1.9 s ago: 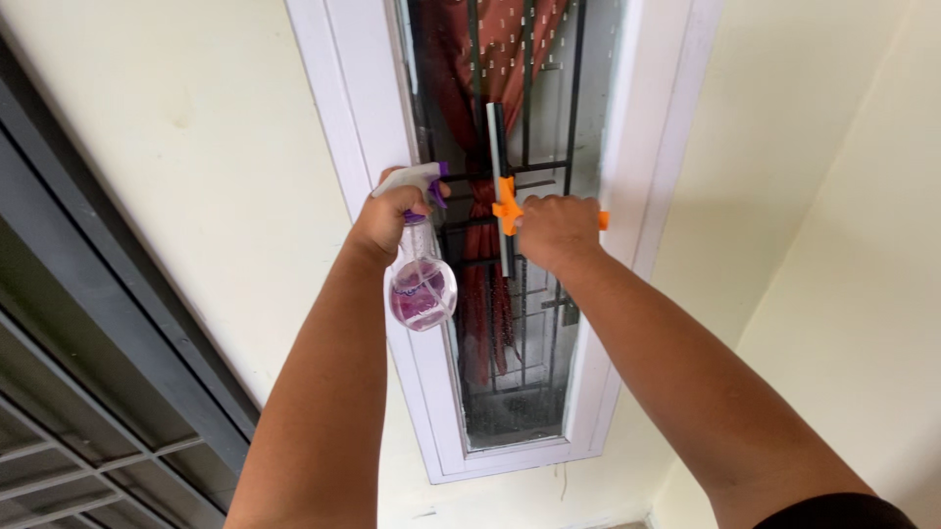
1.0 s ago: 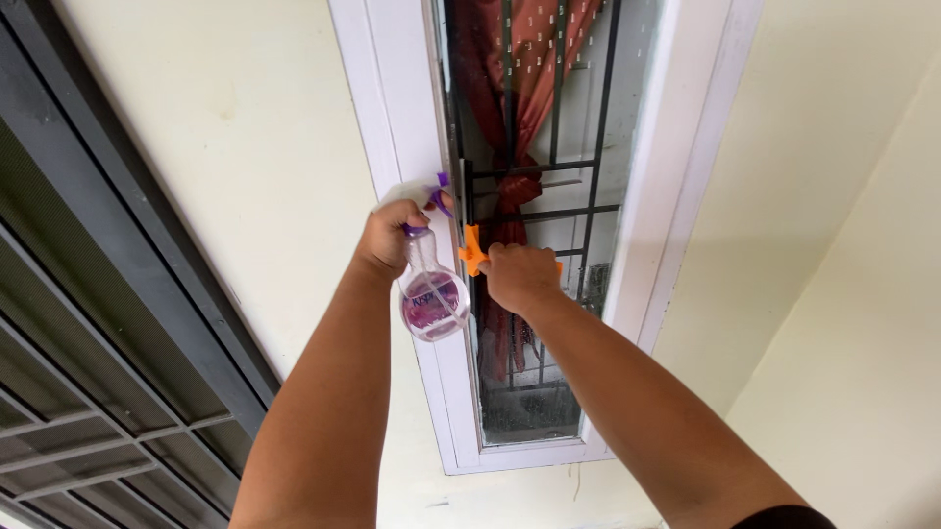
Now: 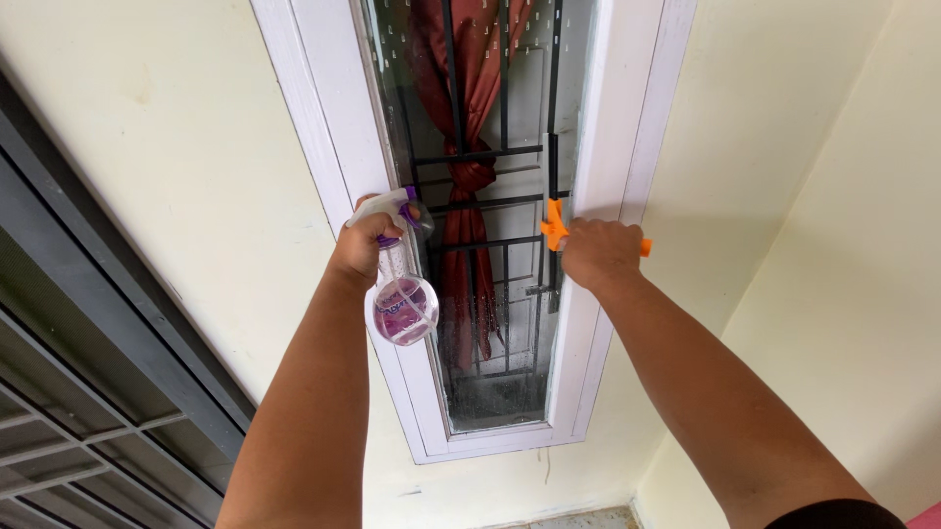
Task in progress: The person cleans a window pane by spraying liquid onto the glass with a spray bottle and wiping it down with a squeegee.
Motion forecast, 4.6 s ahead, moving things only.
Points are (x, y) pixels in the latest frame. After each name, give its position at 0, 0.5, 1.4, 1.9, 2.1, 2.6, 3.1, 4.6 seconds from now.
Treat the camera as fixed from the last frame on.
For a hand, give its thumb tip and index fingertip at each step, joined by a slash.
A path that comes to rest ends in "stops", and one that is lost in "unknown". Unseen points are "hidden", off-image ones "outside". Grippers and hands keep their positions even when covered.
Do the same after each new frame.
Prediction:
clear spray bottle with purple trigger: (400, 275) (397, 279) (407, 299) (403, 298) (402, 315) (416, 324) (420, 316) (429, 338)
orange-handled squeegee: (554, 226) (524, 232) (535, 249) (541, 253) (462, 281) (469, 287) (572, 273) (577, 289)
left hand: (391, 231)/(399, 200) (386, 235)/(408, 217) (406, 258)/(418, 229) (398, 258)/(411, 235) (400, 274)/(415, 256) (413, 287)/(419, 258) (411, 277)/(413, 251) (422, 303)/(425, 278)
right hand: (569, 238)/(581, 243) (536, 249)/(551, 256) (553, 274)/(557, 272) (554, 269)/(567, 276) (471, 295)/(489, 302) (484, 307)/(493, 304) (581, 297)/(586, 296) (581, 305)/(593, 312)

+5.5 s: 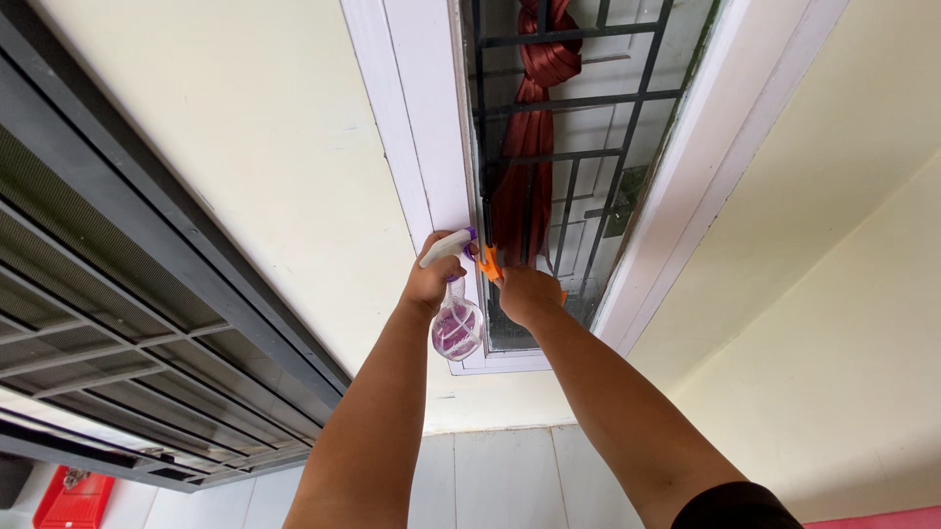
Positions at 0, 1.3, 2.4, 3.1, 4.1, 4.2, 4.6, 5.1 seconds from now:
clear spray bottle with purple trigger: (456, 301) (466, 316) (472, 301) (477, 301) (477, 302) (477, 300) (475, 302) (483, 305)
orange-handled squeegee: (490, 264) (495, 288) (577, 281) (496, 276) (530, 289) (505, 289) (500, 288) (594, 295)
left hand: (454, 264)/(462, 238) (462, 286)/(465, 255) (466, 279)/(468, 253) (474, 283)/(480, 259) (471, 282)/(476, 256) (473, 284)/(478, 259) (475, 287)/(480, 266) (475, 288)/(482, 269)
right hand: (498, 280)/(509, 283) (506, 299)/(511, 298) (586, 297)/(584, 298) (505, 290)/(509, 292) (541, 303)/(541, 303) (519, 304)/(518, 303) (509, 302)/(511, 300) (600, 309)/(601, 310)

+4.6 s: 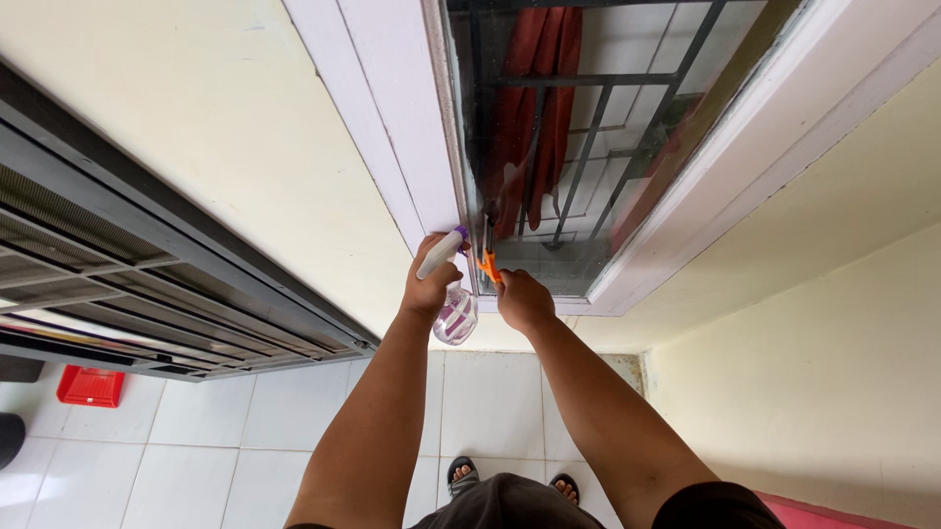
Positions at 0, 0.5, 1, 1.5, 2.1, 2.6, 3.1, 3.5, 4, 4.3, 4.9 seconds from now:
clear spray bottle with purple trigger: (453, 292) (462, 297) (461, 296) (458, 297) (458, 297) (457, 297) (458, 299) (459, 308) (445, 320) (343, 110) hidden
orange-handled squeegee: (490, 266) (604, 282) (509, 281) (480, 279) (592, 279) (480, 285) (512, 281) (594, 291) (571, 273) outside hidden
left hand: (453, 274)/(463, 246) (453, 275)/(465, 250) (457, 278)/(464, 249) (455, 283)/(457, 250) (451, 285)/(448, 252) (451, 287)/(449, 254) (452, 291)/(454, 258) (450, 295)/(451, 265) (448, 280)/(449, 240) outside unknown
right hand: (499, 285)/(503, 281) (608, 302)/(610, 301) (521, 298)/(522, 295) (487, 295)/(491, 292) (595, 297)/(599, 298) (489, 301)/(492, 297) (522, 298)/(524, 293) (597, 311)/(600, 310) (589, 309)/(597, 280) outside unknown

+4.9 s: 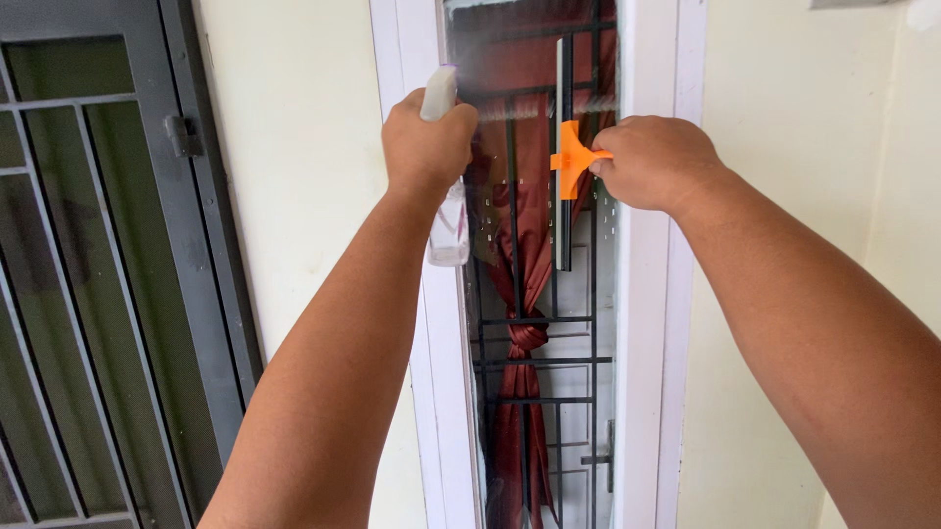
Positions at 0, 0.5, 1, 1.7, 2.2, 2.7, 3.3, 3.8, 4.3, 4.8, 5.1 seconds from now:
clear spray bottle with purple trigger: (448, 191) (464, 166) (486, 177) (414, 203) (477, 238) (518, 258) (498, 280) (547, 305) (432, 317) (472, 365) (512, 378)
orange-handled squeegee: (572, 160) (583, 137) (600, 151) (602, 166) (614, 187) (627, 208) (610, 238) (639, 251) (615, 273) (616, 291) (612, 312)
left hand: (462, 115)/(462, 114) (479, 72)/(475, 76) (507, 84)/(500, 83) (429, 117)/(433, 118) (499, 156)/(495, 159) (533, 182)/(525, 180) (515, 212)/(508, 207) (564, 232)/(560, 238) (443, 258)/(446, 264) (482, 304)/(478, 297) (521, 320)/(520, 323)
right hand: (599, 162)/(604, 161) (617, 139)/(621, 140) (642, 149)/(636, 144) (642, 166)/(639, 158) (655, 181)/(649, 179) (668, 202)/(660, 201) (643, 232)/(643, 235) (675, 249)/(670, 251) (647, 276)/(645, 271) (648, 301)/(661, 306) (644, 320)/(658, 324)

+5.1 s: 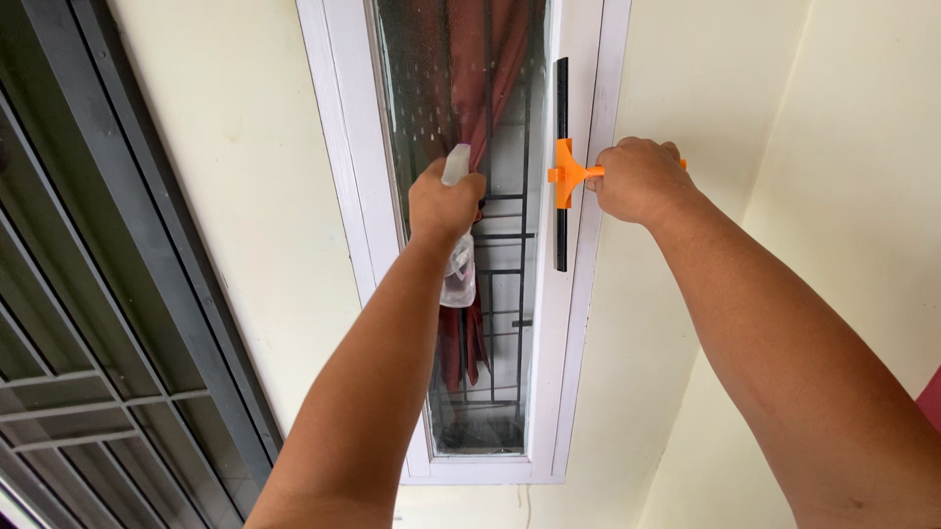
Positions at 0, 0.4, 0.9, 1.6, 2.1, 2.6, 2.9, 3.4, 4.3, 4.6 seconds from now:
clear spray bottle with purple trigger: (460, 242) (393, 279) (448, 318) (434, 343) (492, 377) (495, 393) (466, 414) (475, 418) (486, 442) (496, 449)
orange-handled squeegee: (566, 173) (553, 198) (553, 226) (555, 258) (555, 299) (554, 342) (541, 361) (544, 371) (560, 386) (553, 396)
left hand: (470, 183)/(470, 186) (402, 219)/(404, 216) (462, 266)/(461, 265) (441, 295)/(442, 296) (496, 328)/(496, 328) (499, 348)/(498, 350) (470, 364)/(467, 361) (477, 371)/(473, 373) (492, 395)/(489, 396) (499, 400)/(497, 400)
right hand: (596, 182)/(609, 186) (579, 204)/(591, 202) (579, 232)/(590, 229) (579, 263)/(588, 261) (577, 304)/(584, 300) (576, 353)/(581, 351) (561, 369)/(567, 366) (563, 381)/(568, 380) (578, 394)/(584, 394) (573, 402)/(578, 401)

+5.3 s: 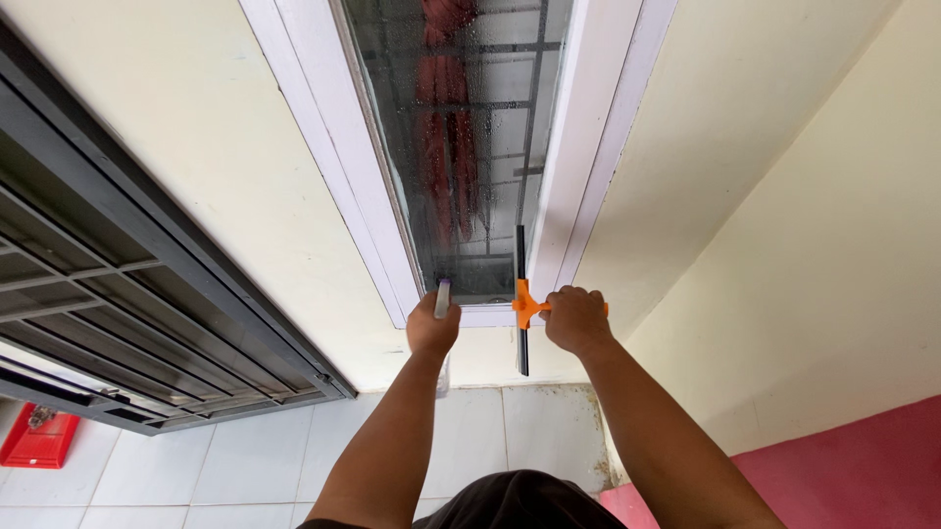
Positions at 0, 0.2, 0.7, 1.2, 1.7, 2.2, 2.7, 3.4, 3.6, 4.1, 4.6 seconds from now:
clear spray bottle with purple trigger: (444, 357) (432, 365) (478, 363) (432, 373) outside hidden hidden hidden hidden hidden hidden
orange-handled squeegee: (525, 304) (515, 308) (526, 318) (511, 300) outside hidden hidden hidden hidden hidden hidden
left hand: (452, 306)/(448, 304) (437, 313)/(434, 315) (491, 316)/(486, 309) (443, 319)/(442, 316) outside unknown
right hand: (546, 313)/(554, 311) (536, 316)/(543, 314) (545, 325)/(553, 324) (531, 311)/(537, 311) outside unknown

